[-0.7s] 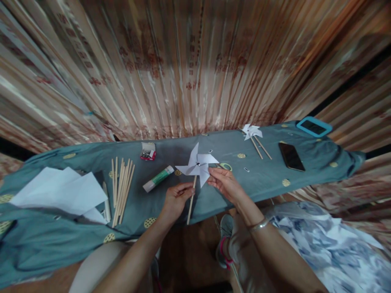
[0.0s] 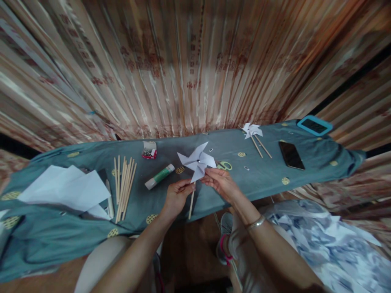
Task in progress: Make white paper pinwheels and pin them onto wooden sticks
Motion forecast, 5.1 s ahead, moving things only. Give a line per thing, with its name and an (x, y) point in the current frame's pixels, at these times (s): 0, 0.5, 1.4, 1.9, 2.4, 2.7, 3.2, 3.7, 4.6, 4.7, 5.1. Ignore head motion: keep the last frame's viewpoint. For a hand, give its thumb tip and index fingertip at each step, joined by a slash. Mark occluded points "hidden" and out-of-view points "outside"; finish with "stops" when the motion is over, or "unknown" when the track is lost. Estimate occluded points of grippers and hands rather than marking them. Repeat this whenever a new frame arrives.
white paper pinwheel on wooden stick: (198, 163) (197, 163) (204, 163) (203, 163) (202, 162) (201, 162) (192, 157) (189, 156) stops
left hand: (197, 186)/(196, 182) (198, 185)/(198, 180) (200, 185)/(199, 179) (201, 186)/(202, 180) (201, 185)/(201, 180) (200, 184)/(200, 178) (194, 179)/(194, 173) stops
right hand: (205, 170)/(203, 175) (201, 170)/(199, 178) (200, 169)/(201, 180) (201, 170)/(201, 181) (201, 171)/(201, 182) (201, 173)/(201, 184) (196, 182)/(197, 191) (190, 191)/(193, 197) (187, 201)/(194, 206) stops

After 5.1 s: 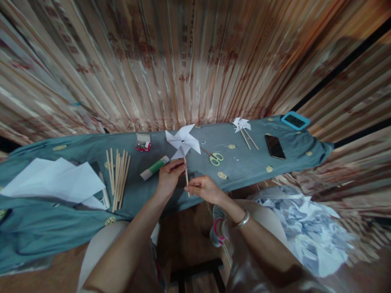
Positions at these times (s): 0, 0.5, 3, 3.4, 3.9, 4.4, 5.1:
white paper pinwheel on wooden stick: (183, 144) (183, 142) (236, 125) stops
left hand: (189, 165)/(187, 161) (188, 164)/(186, 161) (189, 168)/(189, 165) (186, 168)/(185, 162) (171, 165)/(172, 163) (119, 168)/(108, 156) (116, 177)/(101, 173)
right hand: (181, 189)/(189, 195) (182, 188)/(188, 194) (245, 143)/(245, 144) (204, 153)/(209, 156) (181, 168)/(181, 164) (185, 170)/(182, 165) (185, 170)/(182, 166)

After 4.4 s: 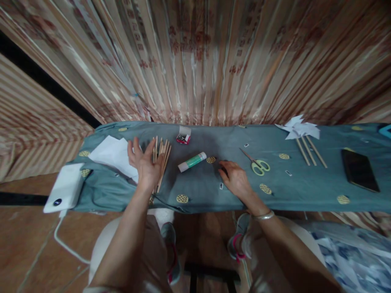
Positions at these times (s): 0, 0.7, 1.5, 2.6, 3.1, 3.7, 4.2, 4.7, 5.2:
small white paper square: (128, 163) (134, 159) (205, 163) (227, 169) (234, 179) (232, 182) stops
left hand: (163, 154)/(155, 142) (158, 161)/(147, 154) (214, 186)/(216, 166) (216, 179)/(215, 163) (224, 185)/(224, 186) (220, 181)/(221, 176) (230, 200)/(235, 185) (229, 201)/(232, 185) (229, 201)/(232, 186)
right hand: (221, 169)/(218, 164) (221, 169)/(218, 164) (230, 165)/(227, 160) (232, 181)/(227, 181) (240, 187)/(237, 188) (237, 183)/(236, 184) (236, 181)/(236, 183) stops

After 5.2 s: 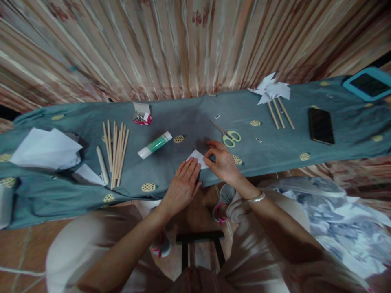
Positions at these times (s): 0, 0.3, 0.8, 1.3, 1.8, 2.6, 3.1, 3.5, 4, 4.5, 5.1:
left hand: (200, 181)/(201, 165) (200, 182)/(201, 165) (198, 184)/(199, 167) (178, 190)/(181, 173) (179, 185)/(180, 172) (185, 169)/(191, 160) (183, 173)/(188, 171) (183, 179)/(186, 176) (180, 171)/(179, 173) (196, 190)/(199, 173) (196, 191)/(198, 170)
right hand: (206, 157)/(205, 160) (204, 159)/(203, 157) (205, 163)/(203, 152) (220, 163)/(214, 152) (205, 163)/(203, 160) (197, 156)/(195, 160) (208, 169)/(200, 164) (205, 171)/(202, 173) (200, 162)/(202, 165) stops

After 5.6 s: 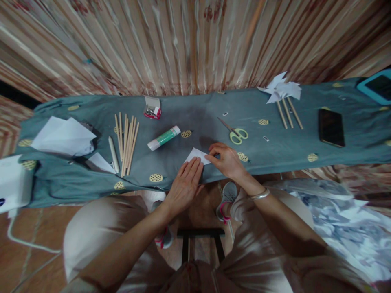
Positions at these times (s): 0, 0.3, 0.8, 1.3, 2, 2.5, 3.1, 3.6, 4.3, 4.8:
small white paper square: (197, 157) (197, 157) (197, 156) (199, 159) (196, 160) (193, 156) (190, 145) (186, 136) (173, 125) (170, 122)
green-handled scissors: (234, 133) (234, 133) (234, 133) (234, 133) (234, 133) (234, 133) (234, 133) (234, 132) (215, 142) (204, 159)
left hand: (202, 183)/(204, 164) (202, 183)/(204, 164) (202, 183)/(203, 165) (191, 185)/(195, 168) (178, 187)/(181, 175) (181, 161)/(180, 153) (189, 147)/(185, 153) (185, 138)/(181, 140) (170, 127)/(170, 132) (167, 125)/(167, 129)
right hand: (206, 155)/(209, 159) (206, 155)/(209, 159) (204, 158)/(207, 156) (211, 160)/(213, 158) (214, 159)/(210, 154) (209, 158)/(204, 156) (209, 145)/(203, 144) (238, 137)/(236, 133) (214, 147)/(214, 139) (205, 169)/(196, 164)

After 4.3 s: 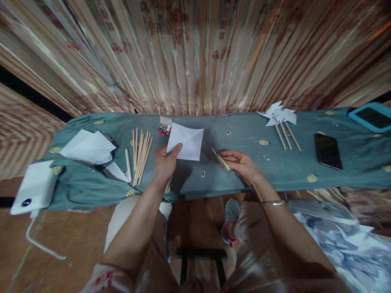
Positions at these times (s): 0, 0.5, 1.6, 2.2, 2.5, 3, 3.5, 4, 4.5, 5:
green-handled scissors: (221, 159) (210, 174) (209, 172) (208, 171) (208, 171) (208, 171) (208, 171) (208, 171) (208, 171) (226, 167)
left hand: (182, 144)/(181, 148) (180, 142)/(179, 145) (184, 144)/(183, 148) stops
right hand: (220, 163)/(220, 156) (211, 182)/(202, 177) (208, 182)/(201, 176) (206, 180)/(201, 175) (206, 181)/(201, 175) (206, 181)/(202, 176) (205, 180)/(202, 176) (205, 181)/(202, 176) (204, 181)/(202, 177) (224, 172)/(220, 172)

